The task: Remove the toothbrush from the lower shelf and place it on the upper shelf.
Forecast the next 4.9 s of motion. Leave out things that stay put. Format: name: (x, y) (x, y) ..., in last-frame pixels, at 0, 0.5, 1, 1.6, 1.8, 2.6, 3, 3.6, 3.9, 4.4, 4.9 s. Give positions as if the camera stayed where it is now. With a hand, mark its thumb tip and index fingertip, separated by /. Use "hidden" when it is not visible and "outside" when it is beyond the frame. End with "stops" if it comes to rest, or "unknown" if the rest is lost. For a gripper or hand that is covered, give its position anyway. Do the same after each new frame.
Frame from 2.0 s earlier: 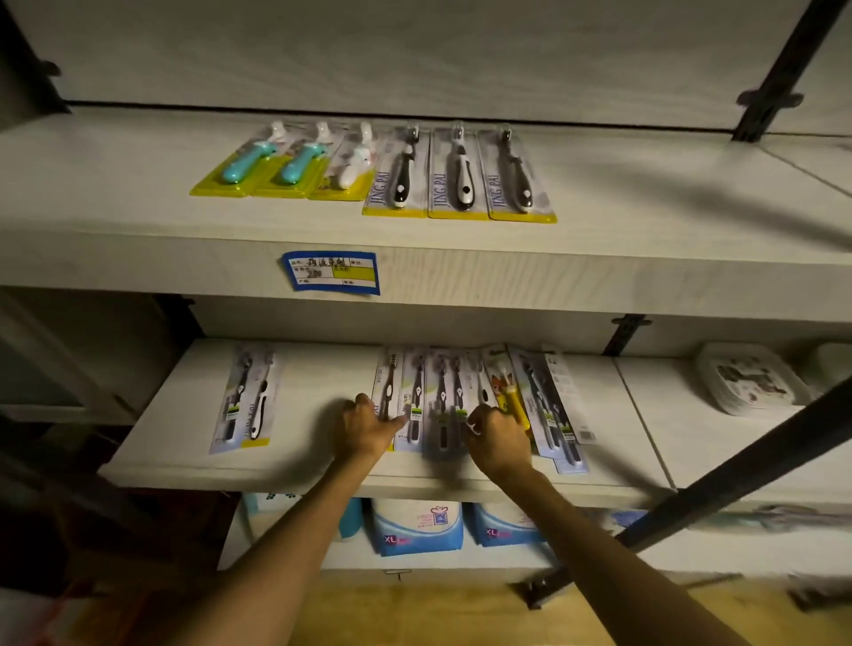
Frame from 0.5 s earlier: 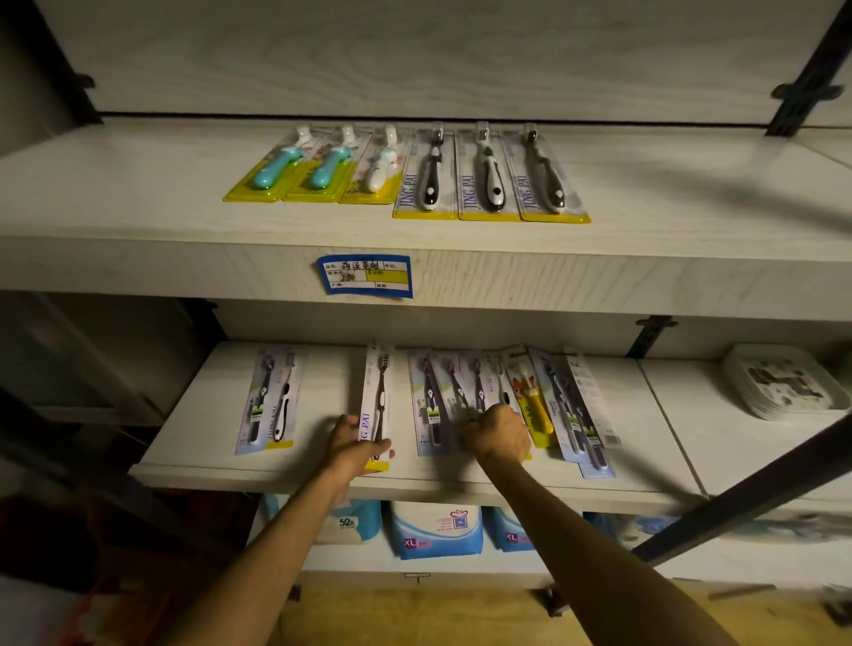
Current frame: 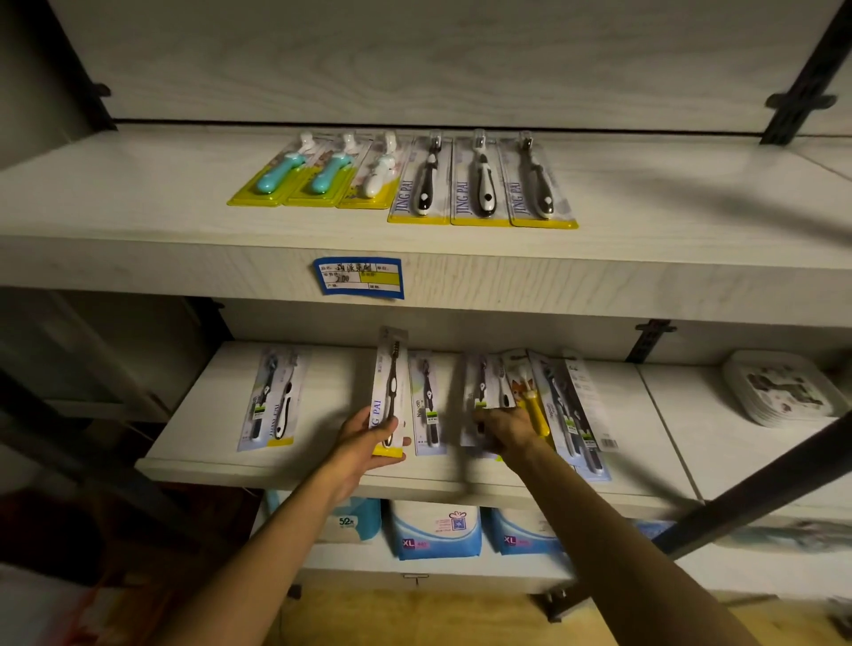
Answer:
brown toothbrush in yellow-edged pack: (391, 394) (408, 418) (404, 464) (338, 501) (325, 498) (380, 298) (504, 125) (610, 176) (609, 184) (590, 175) (590, 175)
purple toothbrush in lilac pack: (477, 397) (490, 426) (489, 490) (474, 550) (488, 550) (658, 311) (768, 143) (825, 117) (822, 121) (813, 113) outside
left hand: (400, 425)/(393, 410) (415, 477)/(417, 444) (405, 561)/(405, 510) outside/(335, 585) outside/(322, 591) (401, 430)/(376, 367) (531, 217)/(515, 185) (670, 177)/(601, 152) (651, 199)/(605, 166) (642, 189)/(603, 156) (823, 226)/(786, 137)
right hand: (471, 418)/(475, 417) (485, 471)/(479, 454) (477, 569)/(472, 535) outside/(455, 600) outside/(471, 603) (650, 411)/(645, 369) (764, 215)/(750, 193) (822, 166)/(805, 149) (825, 171)/(808, 149) (818, 158)/(798, 141) outside

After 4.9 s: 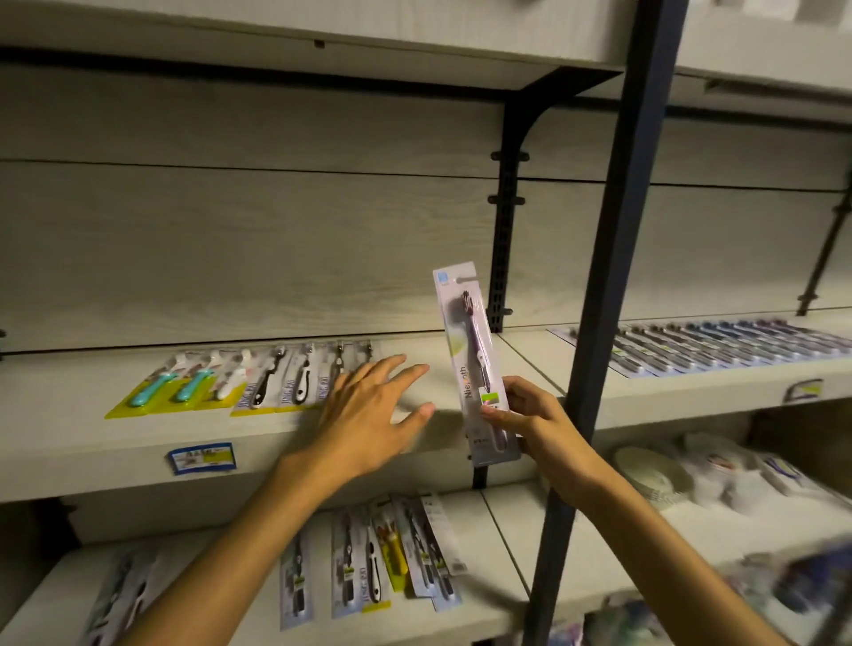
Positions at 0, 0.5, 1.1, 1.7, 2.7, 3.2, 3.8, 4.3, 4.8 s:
purple toothbrush in lilac pack: (475, 364) (626, 431) (785, 414) (825, 339) outside outside outside outside hidden
left hand: (433, 401)/(426, 358) (571, 472)/(568, 412) (713, 449)/(694, 406) (780, 373)/(744, 350) (835, 322)/(810, 303) (850, 321)/(823, 304) (830, 324)/(808, 314) (828, 337)/(800, 312) (783, 405)/(742, 372)
right hand: (484, 409)/(480, 386) (631, 500)/(630, 469) (770, 445)/(763, 426) (804, 371)/(792, 357) outside outside (844, 327)/outside outside/(819, 317) (788, 391)/(749, 375)

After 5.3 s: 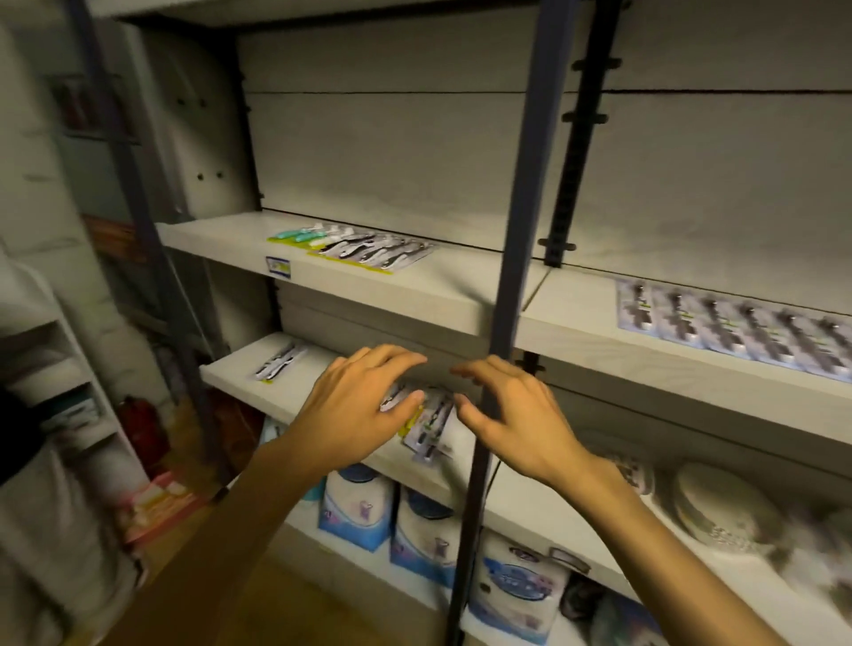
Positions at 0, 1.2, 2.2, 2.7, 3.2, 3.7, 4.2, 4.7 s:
purple toothbrush in lilac pack: (356, 391) (356, 391) (349, 383) (346, 382) (334, 386) (374, 428) (510, 459) (769, 399)
purple toothbrush in lilac pack: hidden (370, 386) (382, 386) (372, 379) (361, 400) (382, 440) (544, 506) outside
left hand: (420, 389)/(422, 356) (346, 391)/(339, 388) (333, 401)/(328, 389) (332, 392)/(335, 388) (312, 418)/(326, 398) (329, 474)/(350, 450) (458, 532)/(482, 501) (748, 483)/(758, 433)
right hand: (456, 397)/(452, 372) (390, 409)/(398, 404) (367, 412)/(385, 410) (367, 393)/(372, 393) (346, 435)/(358, 423) (360, 488)/(376, 472) (514, 573)/(533, 546) outside

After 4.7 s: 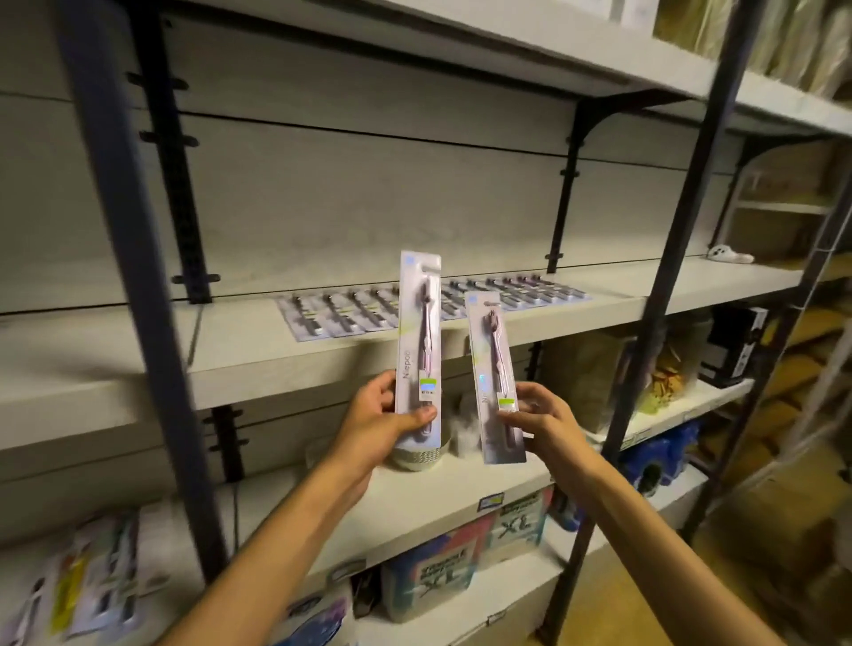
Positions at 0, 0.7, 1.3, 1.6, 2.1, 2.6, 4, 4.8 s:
purple toothbrush in lilac pack: (419, 352) (507, 257) (543, 242) (550, 242) (554, 241) (554, 240) (586, 280) (608, 270)
purple toothbrush in lilac pack: (495, 377) (586, 263) (582, 276) (584, 277) (580, 279) (582, 280) (592, 267) (592, 267)
left hand: (435, 416)/(426, 379) (514, 285)/(505, 271) (543, 270)/(534, 256) (548, 269)/(538, 257) (552, 269)/(542, 258) (554, 268)/(540, 258) (536, 267)/(519, 261) (523, 271)/(513, 254)
right hand: (500, 418)/(500, 397) (595, 278)/(587, 269) (582, 282)/(578, 287) (577, 283)/(576, 294) (573, 287)/(577, 297) (576, 264)/(570, 265) (576, 272)/(584, 284) (543, 270)/(525, 261)

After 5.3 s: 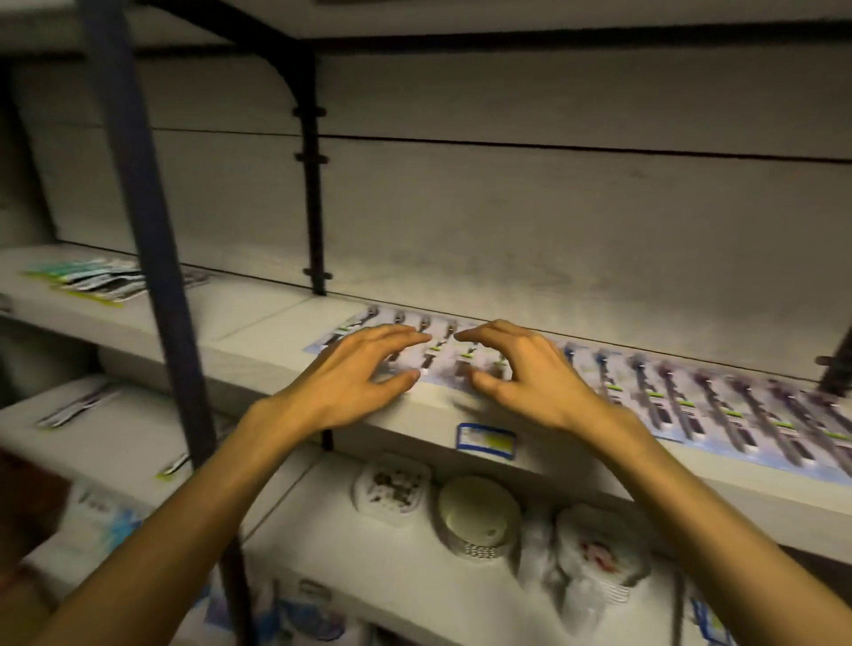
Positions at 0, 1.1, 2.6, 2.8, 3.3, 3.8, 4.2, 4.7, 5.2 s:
white and black toothbrush in yellow-edged pack: hidden (25, 438) (182, 447) (166, 446) (142, 432) (115, 428) (94, 420) (47, 409) outside
blue toothbrush in lilac pack: hidden hidden (217, 447) (220, 446) (214, 443) (179, 444) (123, 437) (67, 427) (18, 359)
left hand: (418, 369)/(428, 328) (46, 407)/(69, 383) (174, 467)/(170, 459) (157, 466)/(153, 462) (132, 457)/(138, 448) (98, 461)/(117, 445) (67, 461)/(89, 445) (12, 461)/(40, 446) outside
right hand: (468, 370)/(457, 342) (28, 423)/(58, 397) (209, 464)/(215, 470) (202, 462)/(217, 470) (201, 449)/(212, 463) (165, 448)/(173, 456) (91, 458)/(117, 452) (26, 462)/(61, 444) outside/(15, 384)

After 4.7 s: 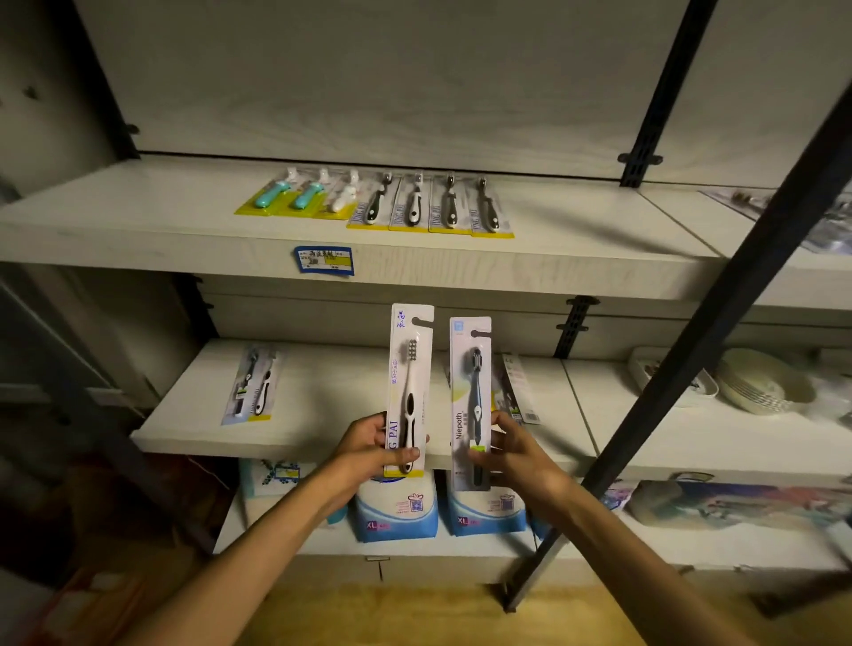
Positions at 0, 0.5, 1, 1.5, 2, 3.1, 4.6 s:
brown toothbrush in yellow-edged pack: (489, 208) (489, 208) (489, 208) (489, 208) (489, 208) (542, 221) hidden
white and black toothbrush in yellow-edged pack: (409, 390) (453, 336) (355, 162) (365, 132) (389, 119) (420, 164) hidden
blue toothbrush in lilac pack: (471, 402) (532, 331) (544, 195) (501, 153) (489, 155) (505, 189) (577, 139)
brown toothbrush in yellow-edged pack: (451, 204) (451, 204) (451, 204) (451, 204) (451, 204) (496, 220) hidden
left hand: (418, 459)/(414, 434) (457, 398)/(456, 376) (373, 209)/(361, 197) (384, 173)/(367, 163) (403, 161)/(393, 151) (436, 187)/(420, 181) (523, 185)/(516, 139)
right hand: (469, 454)/(469, 423) (537, 389)/(535, 365) (542, 227)/(540, 217) (492, 166)/(498, 163) (483, 160)/(489, 175) (497, 187)/(505, 198) (580, 174)/(585, 163)

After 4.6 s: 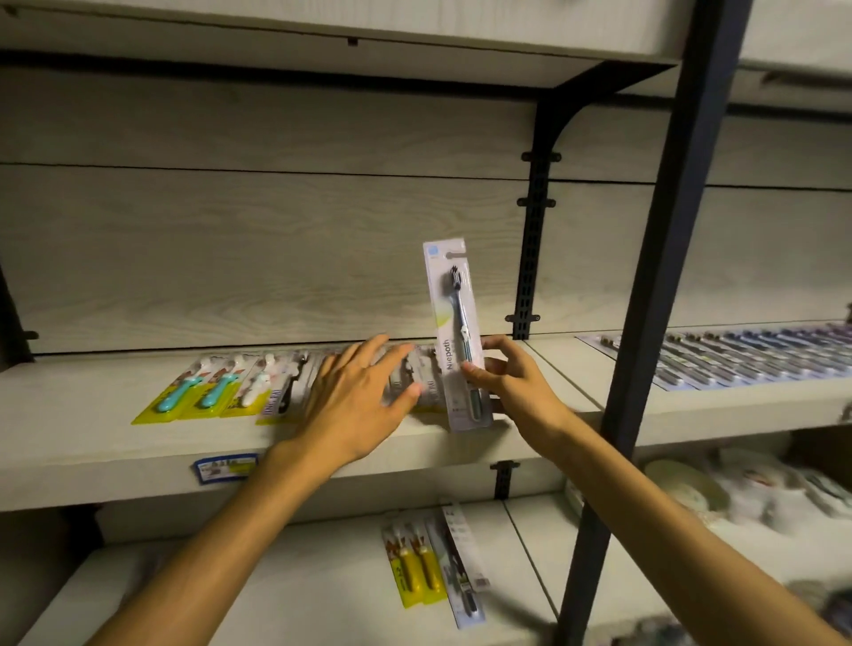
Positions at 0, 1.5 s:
blue toothbrush in lilac pack: (458, 334) outside
left hand: (418, 378)/(409, 336) outside/(841, 366)
right hand: (466, 363)/(469, 350) outside

